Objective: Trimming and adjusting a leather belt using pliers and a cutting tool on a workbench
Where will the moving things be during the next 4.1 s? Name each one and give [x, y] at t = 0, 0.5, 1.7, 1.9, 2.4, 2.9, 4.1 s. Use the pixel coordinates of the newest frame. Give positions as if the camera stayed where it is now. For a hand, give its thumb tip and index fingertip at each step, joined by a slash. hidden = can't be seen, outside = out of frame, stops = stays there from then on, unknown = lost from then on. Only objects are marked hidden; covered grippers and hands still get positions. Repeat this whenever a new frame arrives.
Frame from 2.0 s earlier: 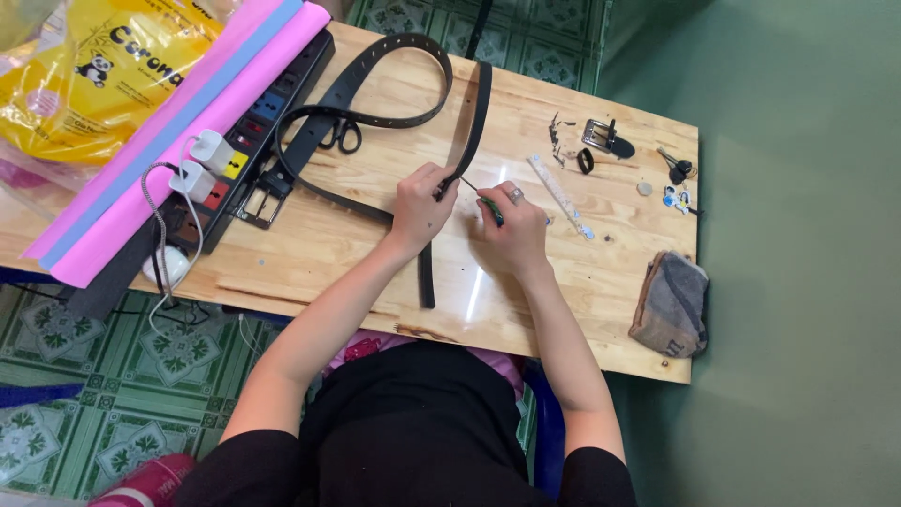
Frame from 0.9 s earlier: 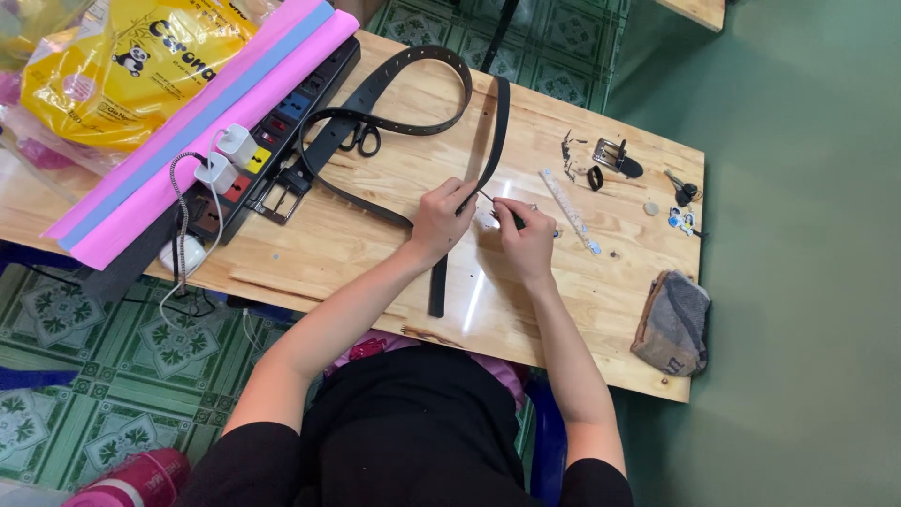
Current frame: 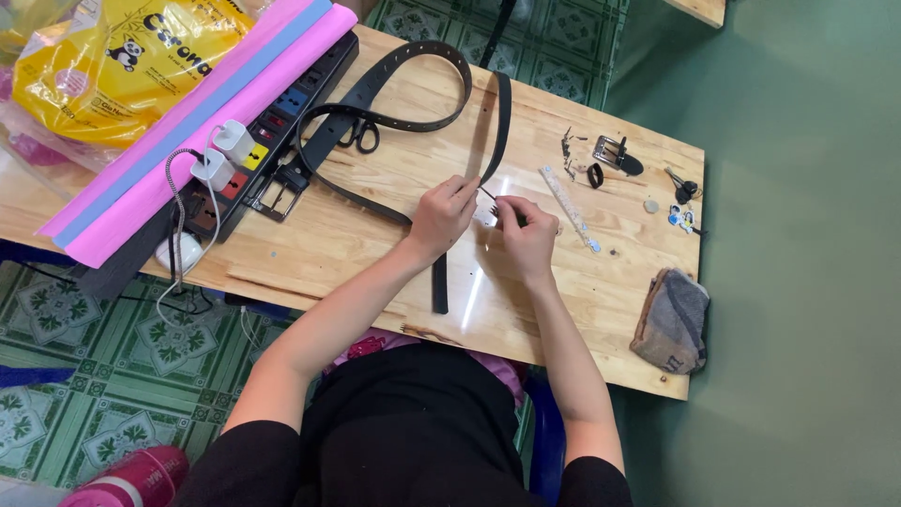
narrow black leather strap: [476, 186] [470, 189] [480, 192] [481, 192] [488, 194] [493, 196] [494, 200]
small green-handled screwdriver: [503, 207] [503, 211] [514, 216] [513, 215] [516, 217] stops
left hand: [472, 189]/[480, 180] [477, 195]/[477, 179] [488, 195]/[488, 183] [488, 194]/[489, 184] [492, 197]/[491, 184] [497, 202]/[496, 189] [499, 203]/[500, 191]
right hand: [497, 199]/[495, 199] [494, 208]/[498, 204] [505, 215]/[507, 205] [508, 214]/[509, 207] [509, 213]/[511, 204] [509, 216]/[505, 212] [509, 215]/[515, 208]

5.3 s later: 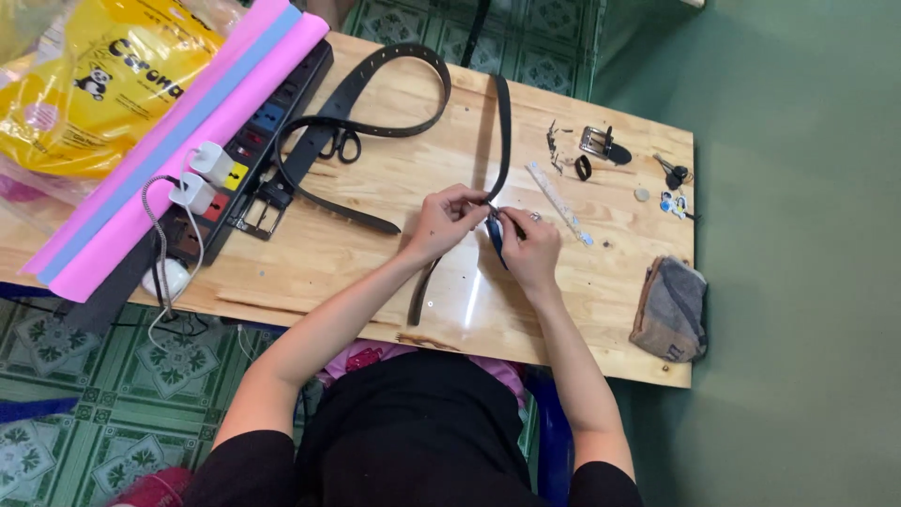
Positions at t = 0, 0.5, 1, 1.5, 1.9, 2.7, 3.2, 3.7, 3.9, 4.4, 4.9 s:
left hand: [486, 209]/[487, 194] [489, 213]/[491, 198] [478, 200]/[481, 194] [478, 201]/[478, 199] [477, 201]/[477, 197] [472, 198]/[473, 197] [472, 197]/[473, 195] [475, 200]/[476, 197] [478, 204]/[478, 198] [469, 190]/[470, 192] [483, 213]/[477, 197]
right hand: [501, 213]/[498, 212] [500, 221]/[496, 220] [497, 217]/[495, 215] [504, 220]/[498, 217] [496, 221]/[488, 220] [493, 224]/[484, 224] [495, 222]/[487, 224] [494, 224]/[491, 219] [490, 225]/[486, 223] [491, 226]/[486, 223] [499, 228]/[486, 236]

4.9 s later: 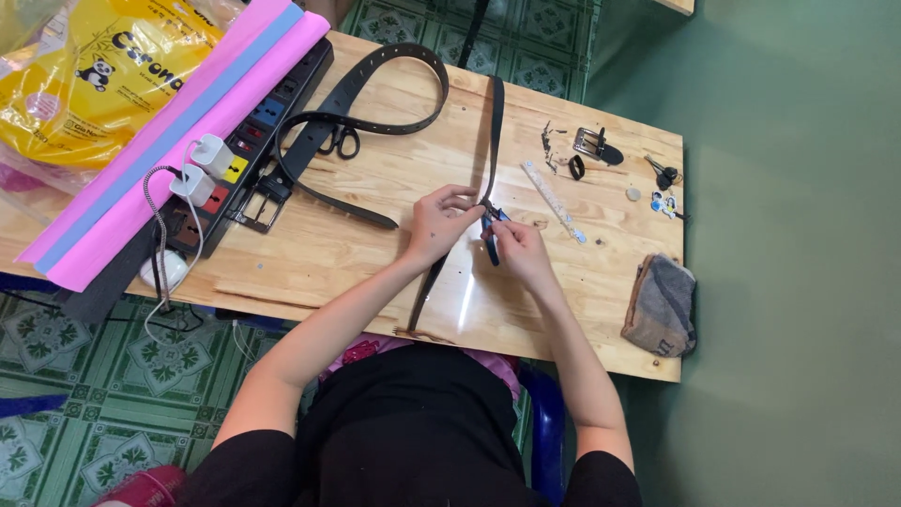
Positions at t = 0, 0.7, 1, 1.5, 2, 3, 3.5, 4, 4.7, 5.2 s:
narrow black leather strap: [481, 206] [484, 215] [482, 211] [486, 210] [485, 202] [449, 186] [442, 181] [444, 184] [441, 187] [463, 203]
small green-handled screwdriver: [500, 218] hidden hidden hidden [504, 220] [553, 182] [489, 173] [482, 171] [467, 188] [495, 189]
left hand: [481, 209]/[476, 193] [484, 219]/[486, 215] [480, 211]/[480, 208] [482, 213]/[482, 210] [485, 203]/[485, 197] [448, 197]/[459, 182] [441, 189]/[451, 190] [444, 191]/[454, 189] [442, 193]/[452, 194] [463, 213]/[470, 213]
right hand: [497, 222]/[485, 231] [494, 247]/[501, 248] [499, 235]/[487, 235] [495, 246]/[494, 236] [505, 230]/[504, 228] [539, 187]/[551, 166] [492, 177]/[490, 170] [483, 170]/[484, 166] [460, 193]/[458, 194] [490, 183]/[516, 181]

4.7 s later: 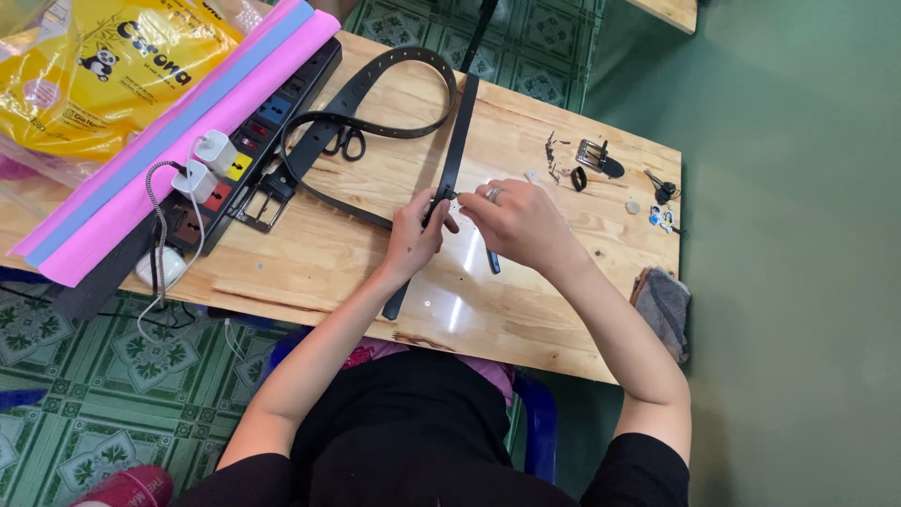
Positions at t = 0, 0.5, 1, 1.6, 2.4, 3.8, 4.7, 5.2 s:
narrow black leather strap: [443, 194] [464, 211] [457, 206] [460, 208] [477, 191] [471, 205] stops
small green-handled screwdriver: [473, 199] [498, 199] [486, 183] [489, 191] [517, 197] [506, 218] stops
left hand: [444, 201]/[454, 202] [463, 221]/[471, 221] [460, 214]/[467, 213] [463, 218]/[469, 219] [479, 180]/[481, 181] [470, 194]/[471, 193] stops
right hand: [466, 203]/[464, 204] [494, 193]/[519, 193] [480, 191]/[501, 182] [483, 193]/[501, 184] [525, 203]/[519, 196] [510, 215]/[503, 221] stops

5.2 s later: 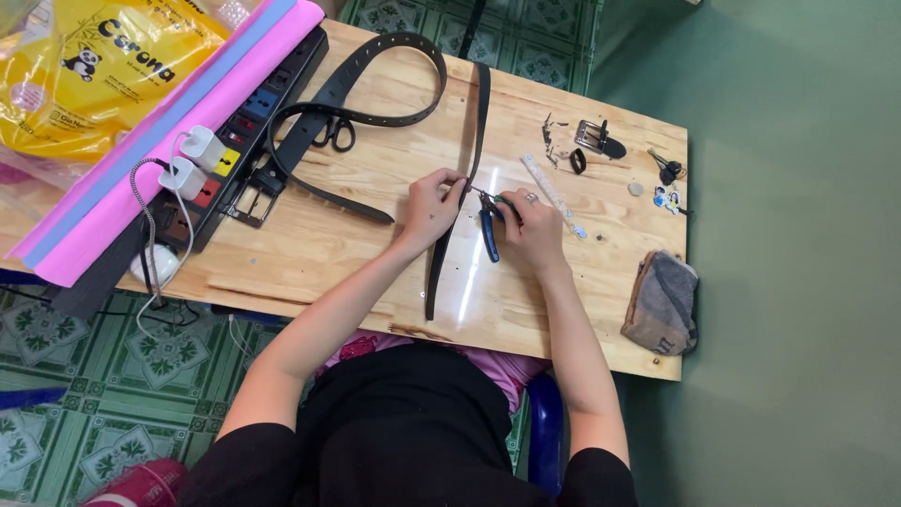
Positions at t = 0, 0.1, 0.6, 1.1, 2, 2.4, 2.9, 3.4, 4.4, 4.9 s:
narrow black leather strap: [465, 192] [464, 192] [464, 193] [465, 192] [464, 191] [464, 192] [481, 200] stops
left hand: [461, 183]/[467, 179] [460, 184]/[466, 181] [462, 185]/[467, 182] [462, 184]/[466, 181] [461, 183]/[465, 179] [462, 183]/[467, 180] [476, 191]/[479, 181] [488, 209]/[482, 185] stops

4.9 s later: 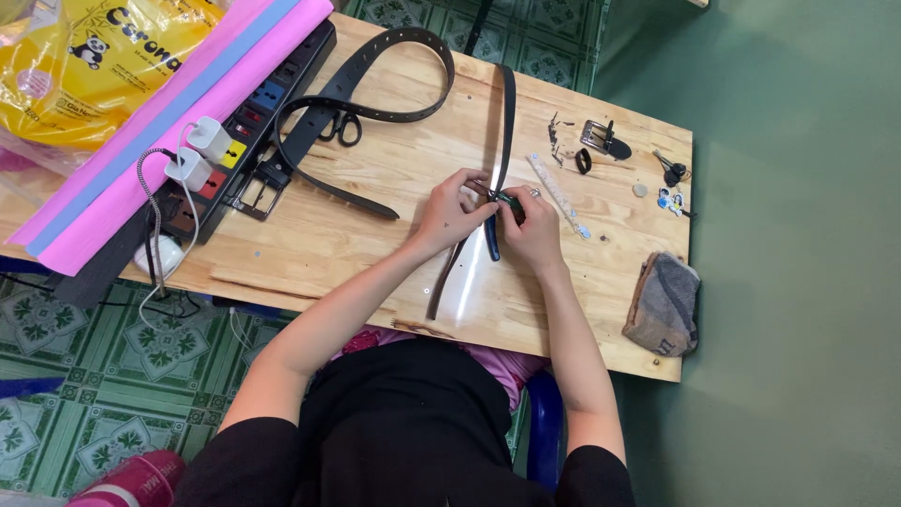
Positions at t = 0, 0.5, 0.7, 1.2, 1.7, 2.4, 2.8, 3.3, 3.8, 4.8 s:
narrow black leather strap: [491, 197] [496, 197] [500, 197] [494, 202] [500, 201] [491, 199] [490, 199] [461, 186] [464, 189] [447, 183]
small green-handled screwdriver: [507, 200] [507, 196] [512, 200] [505, 213] [529, 212] [515, 211] [511, 217] [519, 210] stops
left hand: [492, 209]/[486, 178] [492, 204]/[481, 165] [499, 201]/[487, 167] [497, 201]/[498, 200] [491, 193]/[502, 193] [490, 190]/[494, 190] [497, 198]/[496, 197] [479, 180]/[473, 166] [480, 183]/[472, 168] [477, 179]/[474, 180]
right hand: [501, 204]/[503, 197] [501, 201]/[506, 196] [503, 199]/[510, 198] [492, 211]/[502, 209] [506, 205]/[529, 218] [497, 205]/[498, 203] [492, 208]/[496, 209] [504, 197]/[517, 210] stops

